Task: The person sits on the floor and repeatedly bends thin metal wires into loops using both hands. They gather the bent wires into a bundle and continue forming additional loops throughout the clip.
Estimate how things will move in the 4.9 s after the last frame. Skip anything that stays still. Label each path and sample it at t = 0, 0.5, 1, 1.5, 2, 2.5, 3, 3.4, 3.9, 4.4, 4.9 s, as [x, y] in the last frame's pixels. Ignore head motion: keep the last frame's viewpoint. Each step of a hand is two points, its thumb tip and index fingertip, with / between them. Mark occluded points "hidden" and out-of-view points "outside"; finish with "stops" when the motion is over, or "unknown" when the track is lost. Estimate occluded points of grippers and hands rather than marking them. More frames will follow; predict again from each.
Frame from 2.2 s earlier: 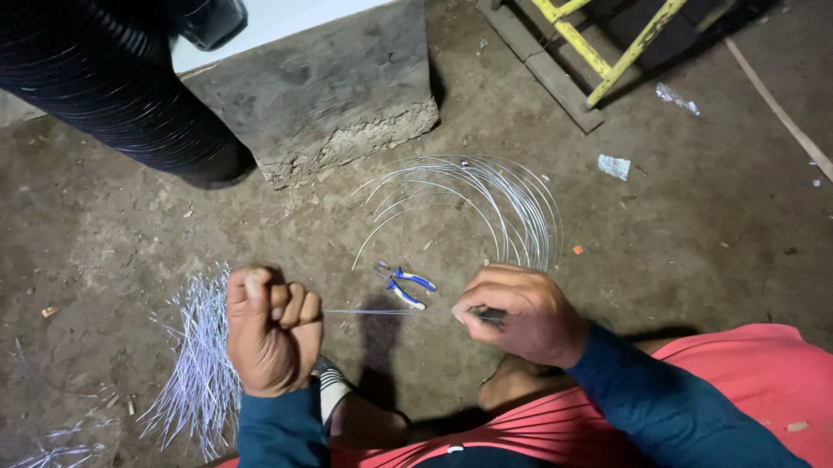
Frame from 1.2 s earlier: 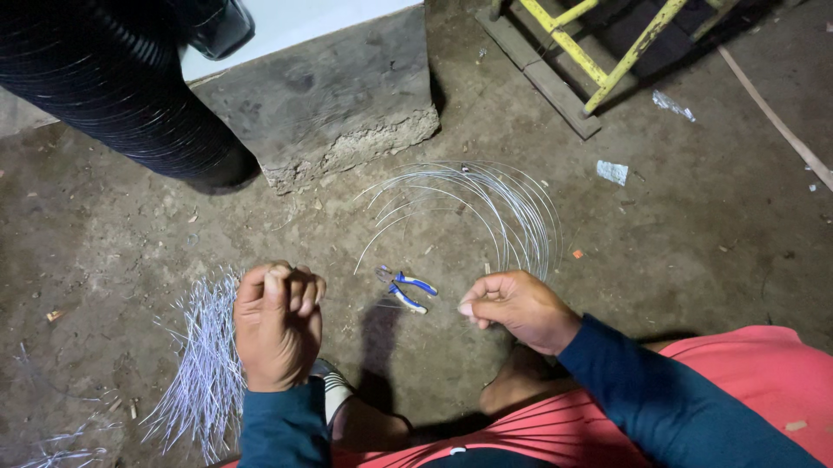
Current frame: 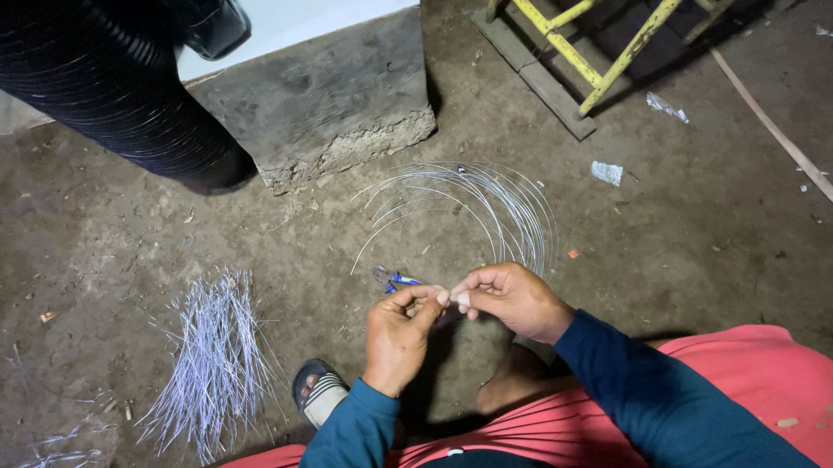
thin metal wire: [446, 299] [451, 302] [452, 316] [457, 315] [456, 318] [458, 322] [458, 329] [458, 308] [481, 293] [471, 274] [209, 305]
left hand: [442, 299]/[445, 293] [447, 304]/[449, 303] [448, 310]/[449, 326] [452, 317]/[447, 319] [448, 319]/[451, 329] [452, 326]/[448, 326] [451, 333]/[445, 332] [449, 321]/[452, 307] [450, 317]/[457, 316] [397, 329]/[397, 324] [210, 340]/[209, 335]
right hand: [464, 300]/[454, 302] [463, 300]/[459, 303] [471, 341]/[462, 321] [473, 316]/[466, 321] [473, 332]/[466, 315] [472, 324]/[468, 332] [470, 340]/[465, 326] [471, 308]/[475, 308] [511, 257]/[517, 270] [546, 218]/[544, 233] [582, 342]/[570, 351]

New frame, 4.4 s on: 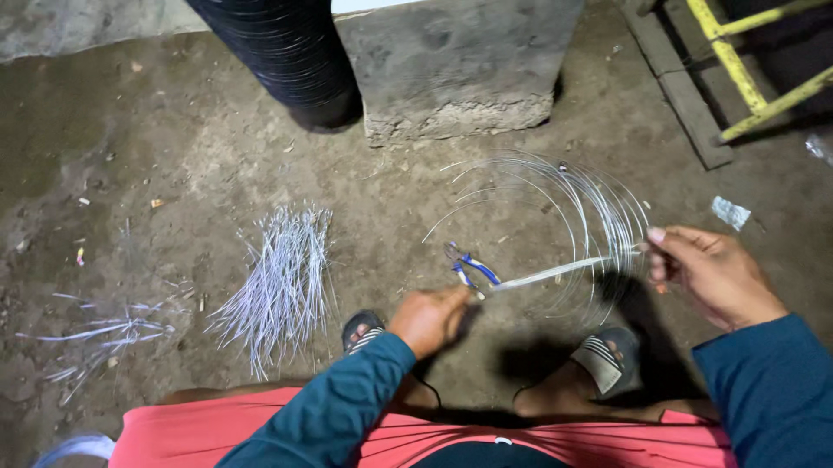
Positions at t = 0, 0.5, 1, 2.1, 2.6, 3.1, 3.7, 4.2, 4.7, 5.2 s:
thin metal wire: [553, 272] [286, 232] hidden hidden hidden hidden hidden hidden hidden hidden
thin metal wire: hidden hidden hidden [433, 282] [512, 306] [509, 357] [471, 363] [506, 249] [523, 259] [479, 243]
left hand: [461, 305]/[463, 299] [280, 264]/[279, 259] [298, 294]/[269, 277] [363, 219]/[370, 220] [412, 234]/[427, 233] [417, 230]/[433, 234] [412, 226]/[423, 220] [493, 267]/[500, 263] [503, 278]/[504, 268] [472, 251]/[484, 248]
right hand: [657, 234]/[647, 250] [646, 375]/[627, 379] [573, 254]/[579, 249] [506, 296]/[508, 294] [606, 250]/[630, 223] [537, 300]/[520, 280] [497, 348]/[484, 346] [532, 272]/[534, 244] [544, 267]/[541, 246] [518, 287]/[512, 267]

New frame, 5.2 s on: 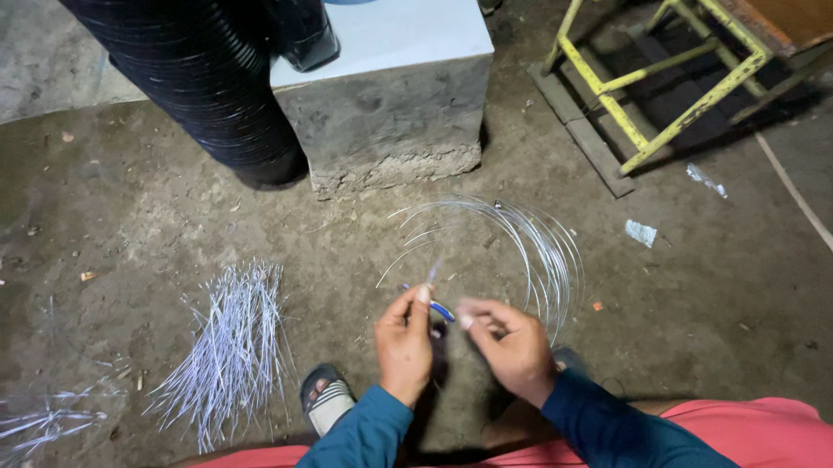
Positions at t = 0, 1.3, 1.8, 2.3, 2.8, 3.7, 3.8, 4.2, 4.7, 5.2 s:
thin metal wire: [429, 283] [429, 334] [426, 334] [422, 330] [418, 324] [472, 322] [474, 327] [473, 334] stops
left hand: [423, 292]/[434, 287] [330, 284]/[345, 276] [296, 290]/[317, 287] [308, 282]/[327, 281] [310, 275]/[328, 274] [463, 333]/[459, 316] [467, 332]/[460, 315] [467, 334]/[469, 331] [464, 326]/[465, 324] [469, 335]/[471, 338]
right hand: [468, 320]/[461, 302] [500, 357]/[505, 351] [510, 355]/[517, 352] [508, 355]/[508, 351] [503, 347]/[509, 342] [490, 330]/[493, 331] [488, 330]/[491, 331] [482, 341]/[485, 344] stops

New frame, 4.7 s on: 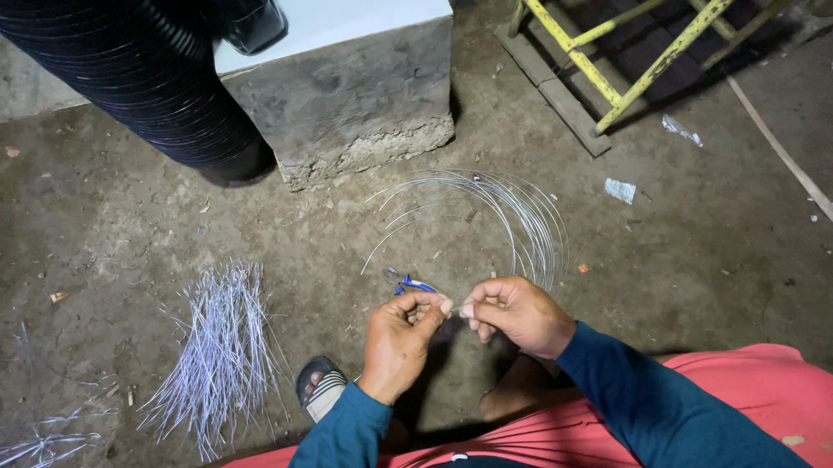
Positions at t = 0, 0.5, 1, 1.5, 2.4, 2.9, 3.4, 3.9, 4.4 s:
thin metal wire: [454, 309] [457, 314] [459, 329] [462, 325] [463, 332] [460, 349] [453, 323] [480, 303] [438, 254]
left hand: [446, 307]/[447, 305] [452, 316]/[454, 318] [455, 325]/[454, 343] [458, 331]/[452, 328] [459, 335]/[457, 335] [454, 350]/[457, 363] [445, 331]/[451, 314] [444, 331]/[445, 335] [391, 318]/[392, 306]
right hand: [467, 311]/[467, 319] [467, 316]/[466, 320] [484, 360]/[470, 334] [475, 328]/[471, 336] [476, 335]/[471, 341] [489, 409]/[477, 360] [479, 346]/[469, 327] [522, 248]/[521, 262] [540, 204]/[530, 205]

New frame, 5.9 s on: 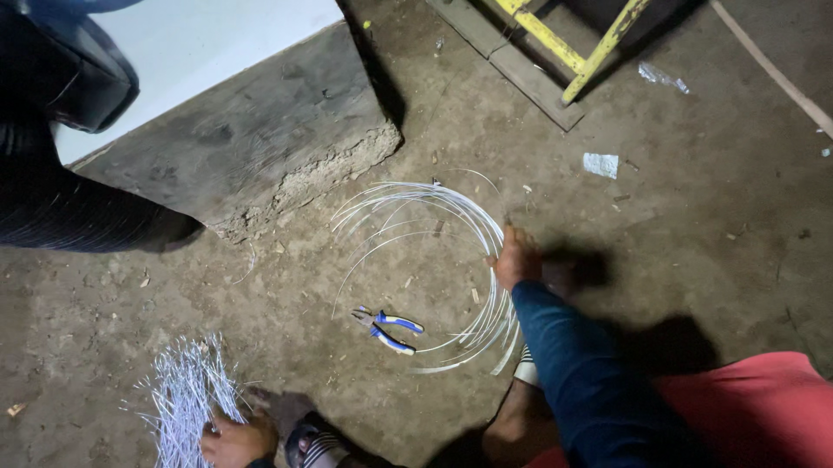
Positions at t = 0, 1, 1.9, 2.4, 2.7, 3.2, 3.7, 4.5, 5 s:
bundle of curved metal wires: [495, 238] [507, 248] [420, 400] [385, 435] [385, 422] [354, 409] [345, 406] [403, 433] [401, 434]
left hand: [258, 409]/[207, 401] [334, 372]/[309, 352] [467, 384]/[454, 355] [424, 393]/[423, 385] [406, 411]/[394, 393] [388, 399]/[380, 385] [381, 391]/[376, 383] [405, 410]/[407, 400] [393, 422]/[381, 422]
right hand: [484, 255]/[503, 214] [497, 244]/[494, 246] [434, 266]/[428, 275] [418, 298]/[411, 300] [418, 282]/[413, 284] [391, 299]/[386, 297] [375, 307]/[374, 308] [462, 267]/[452, 268] [484, 262]/[477, 265]

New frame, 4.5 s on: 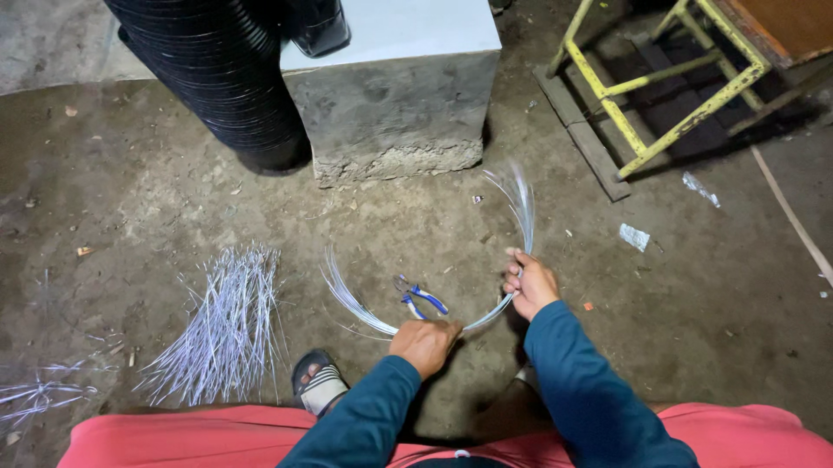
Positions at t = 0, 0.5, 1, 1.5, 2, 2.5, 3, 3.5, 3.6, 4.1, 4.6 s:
bundle of curved metal wires: [475, 324] [468, 327] [460, 332] [493, 226] [435, 242] [399, 242] [421, 252] [434, 264] [435, 265] [438, 266] [439, 272]
left hand: [452, 338]/[453, 333] [447, 337]/[434, 338] [438, 351]/[433, 338] [451, 277]/[447, 251] [444, 267]/[456, 259] [400, 267]/[415, 288] [422, 281]/[432, 301] [437, 290]/[443, 310] stops
right hand: [520, 253]/[510, 252] [533, 260]/[526, 261] [501, 280]/[497, 280] [488, 245]/[479, 255] [431, 290]/[425, 280] [472, 256]/[463, 206] [459, 269]/[429, 210] [482, 252]/[461, 191] [481, 252]/[458, 193] [486, 232]/[466, 172] [472, 244]/[451, 209]

